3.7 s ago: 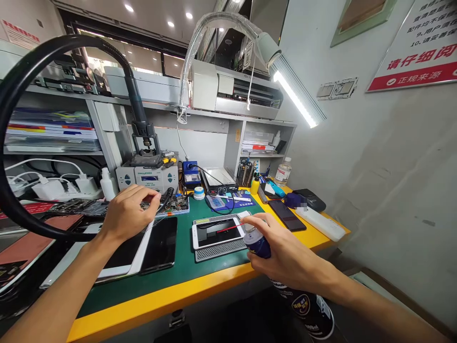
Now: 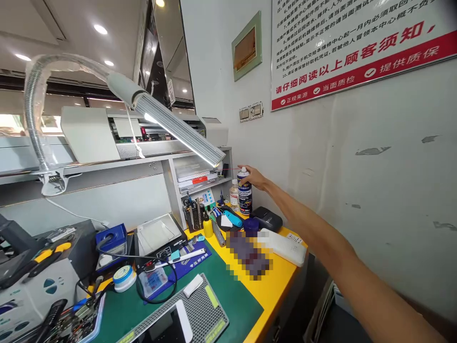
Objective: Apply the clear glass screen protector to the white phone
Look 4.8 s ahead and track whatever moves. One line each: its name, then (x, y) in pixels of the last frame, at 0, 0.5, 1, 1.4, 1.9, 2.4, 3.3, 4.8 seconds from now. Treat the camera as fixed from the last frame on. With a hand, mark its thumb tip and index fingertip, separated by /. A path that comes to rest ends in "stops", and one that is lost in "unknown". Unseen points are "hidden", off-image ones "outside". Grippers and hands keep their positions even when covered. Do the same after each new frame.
clear glass screen protector: hidden hidden hidden hidden hidden (108, 334) outside outside
right hand: (238, 172)/(236, 169) (240, 179)/(238, 175) (256, 177)/(257, 177) (159, 260)/(167, 261) (141, 303)/(145, 309) outside/(124, 303) outside/(144, 301) outside/(140, 329)

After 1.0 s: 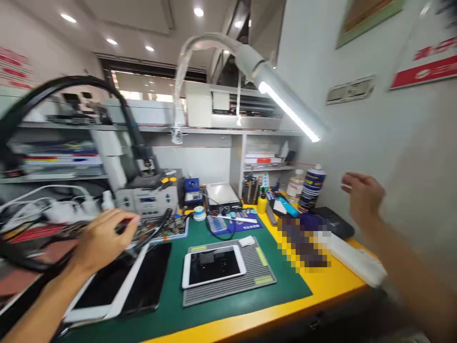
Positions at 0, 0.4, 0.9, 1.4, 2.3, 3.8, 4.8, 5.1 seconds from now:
clear glass screen protector: hidden hidden hidden (201, 237) (204, 249) (206, 256) (214, 258) (213, 258)
left hand: (134, 216)/(135, 221) (116, 241)/(134, 228) (108, 269)/(149, 247) (178, 252)/(188, 223) (163, 269)/(173, 215) (145, 253)/(154, 240) (181, 288)/(188, 242) (185, 283)/(193, 246)
right hand: (336, 170)/(336, 171) (241, 206)/(242, 211) (220, 230)/(220, 235) (212, 249)/(211, 224) (228, 260)/(228, 228) (228, 270)/(227, 242) (236, 264)/(232, 241) (235, 266)/(231, 243)

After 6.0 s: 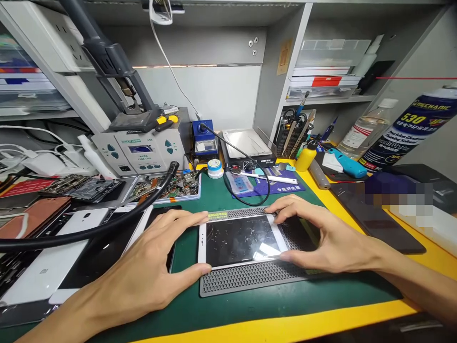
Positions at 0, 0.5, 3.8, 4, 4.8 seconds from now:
right hand: (284, 255)/(279, 227) (285, 255)/(277, 224) (288, 251)/(272, 217) stops

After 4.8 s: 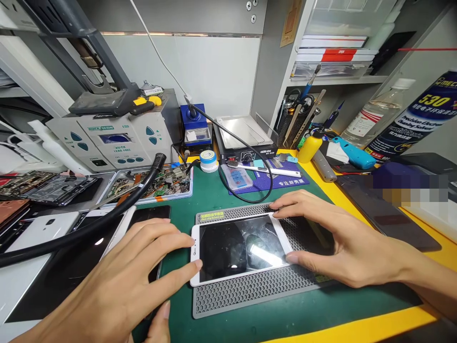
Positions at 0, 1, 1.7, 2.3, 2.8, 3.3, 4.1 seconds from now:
right hand: (293, 258)/(278, 221) (291, 251)/(279, 227) (290, 249)/(277, 225) (292, 248)/(278, 225) (300, 261)/(272, 250) stops

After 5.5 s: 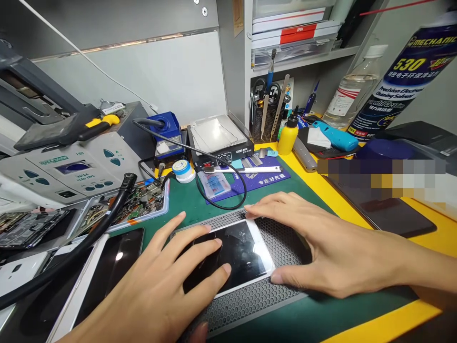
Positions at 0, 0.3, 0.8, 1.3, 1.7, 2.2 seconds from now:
left hand: (191, 299)/(229, 273) (194, 300)/(229, 274) (203, 300)/(228, 274) (206, 302)/(235, 272) (207, 294)/(241, 269) (217, 293)/(249, 269)
right hand: (277, 276)/(246, 211) (276, 277)/(246, 214) (278, 282)/(250, 230) (275, 276)/(250, 227) (275, 273)/(249, 221) (275, 271)/(248, 219)

